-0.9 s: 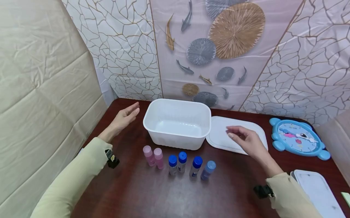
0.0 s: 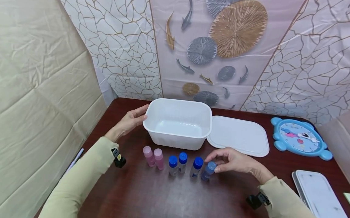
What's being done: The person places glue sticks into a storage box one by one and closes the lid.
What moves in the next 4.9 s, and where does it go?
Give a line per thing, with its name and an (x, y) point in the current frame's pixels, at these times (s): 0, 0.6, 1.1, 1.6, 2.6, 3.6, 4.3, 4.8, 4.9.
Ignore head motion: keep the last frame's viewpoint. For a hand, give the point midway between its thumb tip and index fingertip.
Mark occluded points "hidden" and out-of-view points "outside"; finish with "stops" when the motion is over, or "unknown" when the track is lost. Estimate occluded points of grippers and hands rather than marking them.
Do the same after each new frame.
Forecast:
light blue glue stick: (208, 171) (219, 151) (182, 110) (164, 120) (157, 126) stops
clear glue stick with blue cap: (196, 167) (196, 167) (196, 167) (196, 167) (196, 167) (196, 167) (196, 167) (201, 130) (195, 117)
right hand: (213, 164) (226, 139) (190, 99) (166, 111) (159, 121) (191, 135) (201, 162) (207, 120) (203, 107)

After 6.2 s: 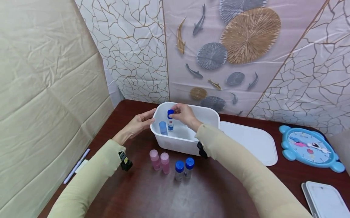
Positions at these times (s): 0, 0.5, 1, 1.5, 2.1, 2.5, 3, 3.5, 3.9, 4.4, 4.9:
clear glue stick with blue cap: (189, 168) (189, 168) (189, 168) (189, 168) (190, 168) (201, 147) (185, 124) (179, 131) stops
right hand: (174, 114) (175, 112) (189, 124) (194, 160) (193, 161) (208, 134) (191, 115) (182, 125) (181, 125) (185, 121) (186, 161)

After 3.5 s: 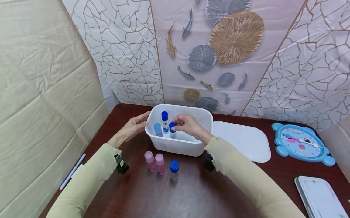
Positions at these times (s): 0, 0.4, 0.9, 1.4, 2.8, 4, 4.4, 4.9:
clear glue stick with blue cap: (174, 171) (174, 171) (174, 171) (174, 171) (186, 120) (178, 124) stops
right hand: (175, 126) (175, 126) (178, 121) (179, 160) (195, 108) (181, 116) (181, 116) (180, 119)

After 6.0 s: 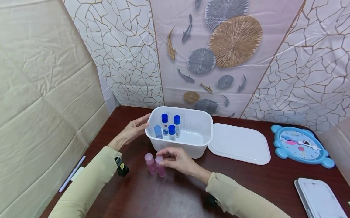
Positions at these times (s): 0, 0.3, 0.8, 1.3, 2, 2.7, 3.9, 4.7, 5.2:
pink glue stick: (161, 167) (161, 166) (171, 155) (190, 120) (184, 133) stops
right hand: (162, 158) (163, 158) (177, 140) (202, 106) (187, 127) (186, 131) (154, 150) (150, 157) (156, 149)

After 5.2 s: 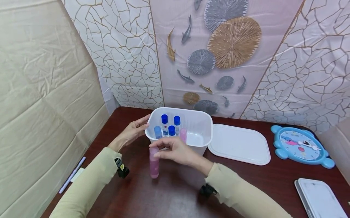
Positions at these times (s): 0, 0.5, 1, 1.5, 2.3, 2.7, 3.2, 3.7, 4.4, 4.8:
pink glue stick: (154, 162) (189, 114) (190, 121) (187, 127) (194, 131) stops
white plastic box lid: (239, 144) (239, 144) (239, 144) (239, 144) (239, 144) (239, 144) (239, 144) (248, 144) (251, 145) (253, 146)
right hand: (156, 150) (199, 102) (194, 113) (191, 120) (213, 109) (264, 132) (276, 151) (275, 155) stops

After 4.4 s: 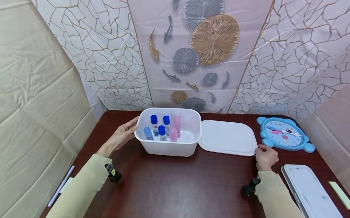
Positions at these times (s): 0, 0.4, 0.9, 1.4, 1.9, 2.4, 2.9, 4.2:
white plastic box lid: (227, 137) (229, 138) (228, 136) (232, 130) (230, 112) (209, 111) (195, 104) (166, 119)
left hand: (143, 121) (143, 121) (143, 121) (141, 120) (148, 107) (178, 113) (164, 109) (141, 116)
right hand: (262, 147) (262, 146) (259, 142) (265, 132) (272, 117) (252, 111) (236, 107) (203, 113)

